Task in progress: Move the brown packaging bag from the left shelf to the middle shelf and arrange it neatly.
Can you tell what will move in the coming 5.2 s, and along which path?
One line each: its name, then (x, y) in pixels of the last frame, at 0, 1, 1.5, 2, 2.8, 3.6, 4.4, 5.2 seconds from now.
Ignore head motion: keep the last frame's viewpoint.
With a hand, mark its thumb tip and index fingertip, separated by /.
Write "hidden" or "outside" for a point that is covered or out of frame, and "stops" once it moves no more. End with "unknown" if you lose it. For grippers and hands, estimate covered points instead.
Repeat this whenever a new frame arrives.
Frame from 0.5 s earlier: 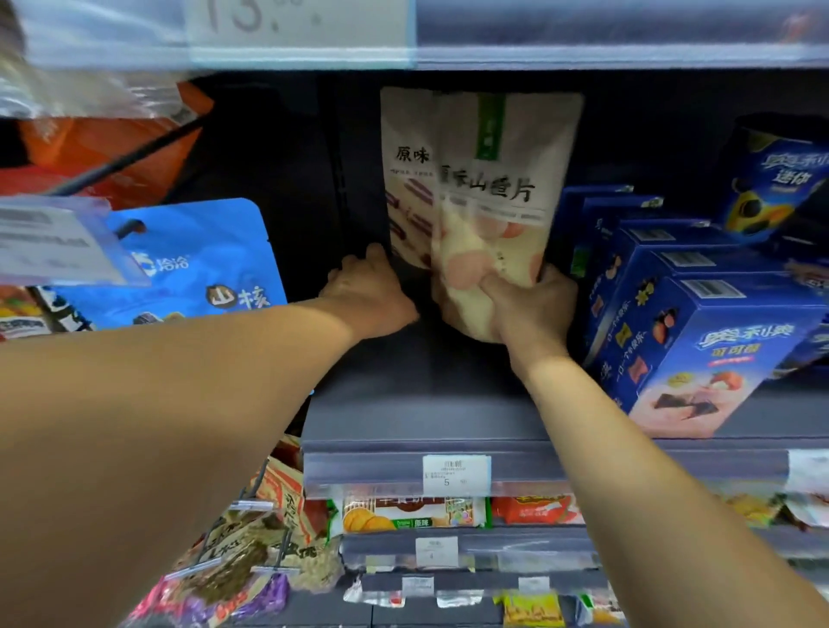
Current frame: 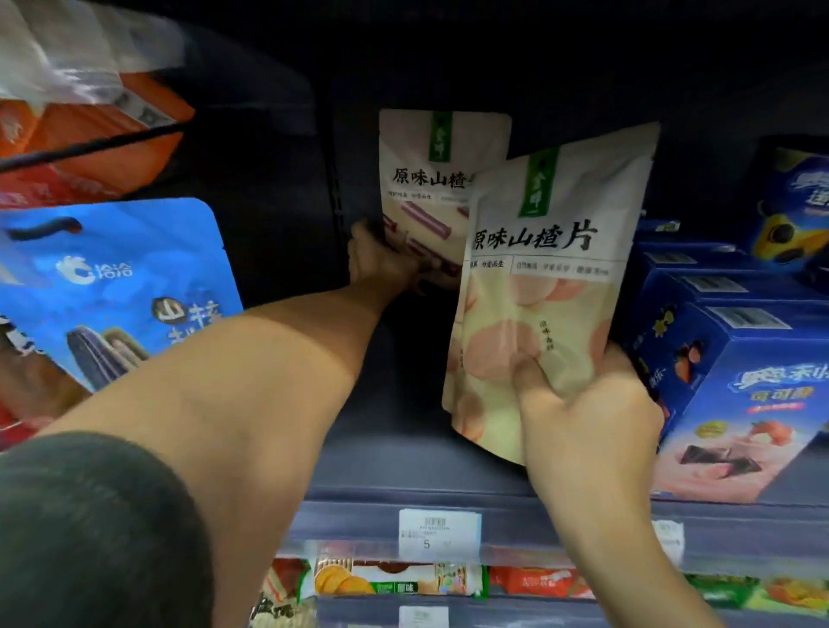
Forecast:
beige pouch of hawthorn slices: (544, 295) (554, 304) (597, 430) hidden hidden hidden hidden hidden
beige pouch of hawthorn rolls: (440, 197) (425, 202) (362, 338) hidden hidden hidden hidden hidden
left hand: (446, 256)/(379, 228) (435, 272)/(415, 267) (402, 435)/(366, 407) unknown
right hand: (521, 341)/(550, 353) (495, 347)/(529, 363) (552, 527)/(582, 504) unknown

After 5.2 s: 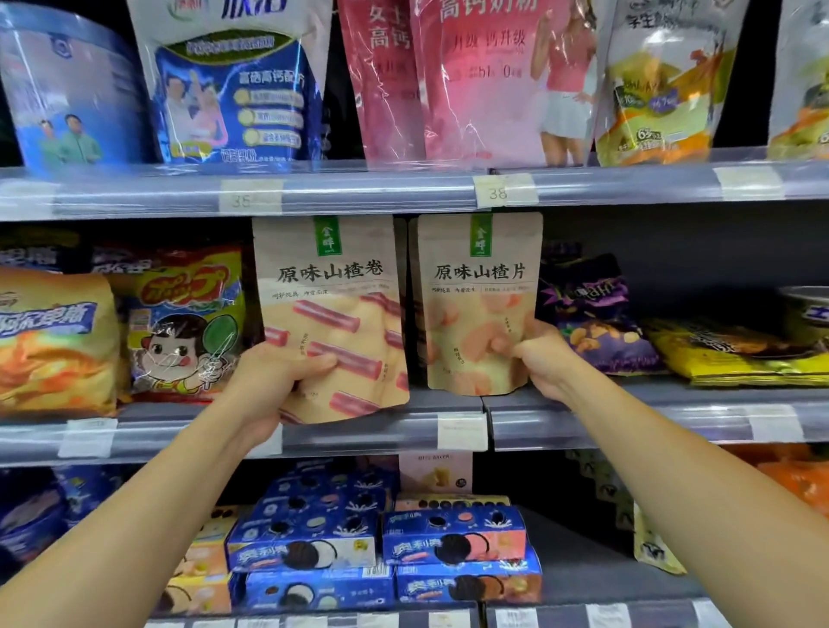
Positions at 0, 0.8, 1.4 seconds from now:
beige pouch of hawthorn rolls: (332, 317) (354, 305) (352, 306)
left hand: (335, 361)/(334, 349) (348, 358)/(349, 346) (314, 378)/(324, 356)
right hand: (487, 350)/(489, 323) (487, 363)/(487, 336) (517, 364)/(519, 361)

